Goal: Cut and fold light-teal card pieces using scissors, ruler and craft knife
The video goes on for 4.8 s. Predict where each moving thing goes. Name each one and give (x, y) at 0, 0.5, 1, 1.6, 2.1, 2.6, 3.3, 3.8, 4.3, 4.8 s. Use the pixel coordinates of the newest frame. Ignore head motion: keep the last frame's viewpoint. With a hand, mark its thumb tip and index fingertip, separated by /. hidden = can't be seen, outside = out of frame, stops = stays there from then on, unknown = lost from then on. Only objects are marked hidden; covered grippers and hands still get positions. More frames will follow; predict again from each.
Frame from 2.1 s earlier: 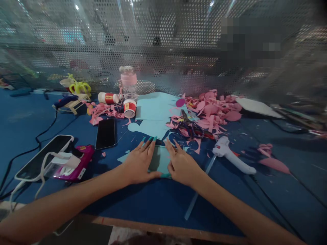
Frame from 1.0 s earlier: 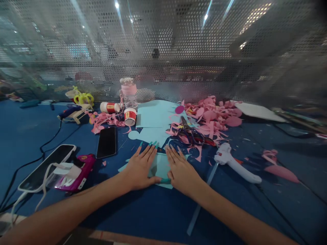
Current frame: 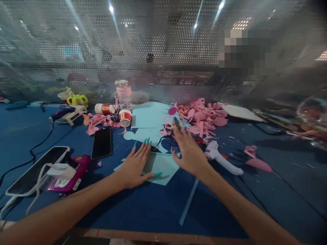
light-teal card sheet: (158, 167) (154, 167) (150, 163) (150, 164) (149, 164) (148, 163) (149, 162) (149, 162) (149, 161) (156, 165)
red craft knife: (200, 141) (200, 141) (200, 141) (183, 128) (170, 146) (161, 156) (158, 151) (158, 151) (158, 150) (155, 150)
large blue-handled scissors: (179, 126) (172, 126) (168, 120) stops
left hand: (156, 174)/(151, 147) (151, 171)/(148, 142) (150, 193)/(165, 173) (151, 196)/(163, 170) (150, 197)/(164, 172) (149, 190)/(164, 173) (149, 188)/(165, 173) (150, 187)/(166, 172) (150, 188)/(165, 172) (145, 182)/(159, 172)
right hand: (173, 150)/(173, 131) (170, 132)/(178, 126) unknown

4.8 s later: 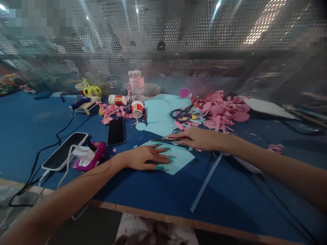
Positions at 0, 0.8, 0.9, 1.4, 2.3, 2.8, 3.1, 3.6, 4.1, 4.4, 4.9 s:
light-teal card sheet: (170, 155) (169, 156) (169, 156) (169, 156) (168, 156) (168, 157) (168, 158) (166, 160) (175, 157) (168, 160) (174, 162)
thin light-teal card strip: hidden hidden hidden hidden hidden (168, 145) (168, 145) (171, 142) (163, 129) (158, 134) (156, 126)
red craft knife: (173, 140) (174, 140) (174, 140) (175, 141) (195, 148) (229, 149) (253, 150) (215, 123) (201, 128) (211, 136) (211, 136)
right hand: (177, 142)/(167, 136) (175, 143)/(166, 139) (176, 142)/(166, 138) (178, 143)/(169, 138) (199, 149)/(186, 144) unknown

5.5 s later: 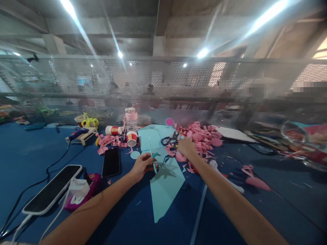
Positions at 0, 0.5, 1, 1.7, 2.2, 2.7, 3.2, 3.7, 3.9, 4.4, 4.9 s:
thin light-teal card strip: (153, 156) (151, 155) (151, 155) (156, 144) (163, 142) (166, 149) (160, 141) (147, 130) (148, 134) stops
large blue-handled scissors: (170, 140) (176, 141) (184, 143) (177, 154) (177, 154) (174, 161) (173, 156) (185, 153) (176, 153) stops
left hand: (155, 157)/(153, 157) (154, 156)/(153, 156) (155, 157)/(154, 155) (161, 149)/(150, 134) (169, 148)/(157, 130) (172, 153)/(157, 132) (166, 144)/(158, 129) (133, 129)/(144, 128) (134, 124)/(144, 127) stops

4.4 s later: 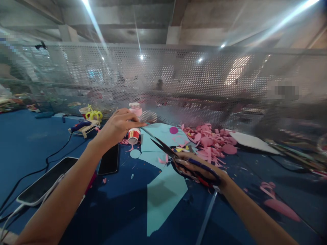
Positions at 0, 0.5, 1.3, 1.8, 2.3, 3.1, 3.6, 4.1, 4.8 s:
large blue-handled scissors: (178, 159) (179, 159) (181, 158) (182, 157) (182, 157) (183, 157) (184, 156) (184, 157) (185, 159)
left hand: (135, 122)/(147, 125) (134, 122)/(147, 126) (135, 123)/(148, 126) (139, 124)/(151, 128) (138, 125)/(151, 128) (140, 126)/(153, 130) (141, 126)/(151, 126) (142, 127)/(151, 129) (141, 127)/(151, 131)

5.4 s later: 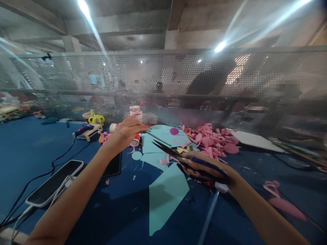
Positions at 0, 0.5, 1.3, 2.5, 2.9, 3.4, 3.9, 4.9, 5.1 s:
thin light-teal card strip: (156, 138) (154, 135) (154, 137) (154, 136) (154, 136) (155, 138) (154, 138) (171, 131) (181, 146)
large blue-handled scissors: (183, 159) (185, 157) (185, 155) (186, 156) (186, 156) (184, 156) (188, 151) (197, 139) (203, 139)
left hand: (141, 129)/(150, 130) (138, 127)/(149, 130) (137, 128)/(150, 132) (139, 129)/(151, 131) (139, 130)/(152, 133) (140, 132)/(153, 134) (140, 132)/(153, 135) (163, 145)/(162, 139) (175, 165)/(171, 154)
right hand: (183, 162)/(184, 167) (187, 160)/(189, 168) (186, 158)/(186, 162) (189, 157)/(189, 165) (187, 158)/(186, 163) (188, 159)/(188, 165) unknown

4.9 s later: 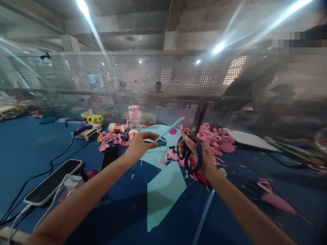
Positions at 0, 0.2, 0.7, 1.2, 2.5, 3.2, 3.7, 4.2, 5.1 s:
thin light-teal card strip: (169, 129) (178, 144) (174, 146) (138, 120) (136, 120) stops
large blue-handled scissors: (194, 137) (199, 137) (193, 137) (178, 151) (175, 149) stops
left hand: (161, 144)/(160, 138) (173, 162)/(169, 152) (173, 159)/(170, 157) (151, 129)/(147, 128) (149, 128)/(147, 128) (150, 128)/(148, 128) (151, 128)/(150, 127) (150, 128)/(150, 127) (150, 130)/(150, 130)
right hand: (183, 138)/(182, 142) (182, 138)/(181, 136) (178, 140)/(179, 142) (170, 151)/(179, 156) stops

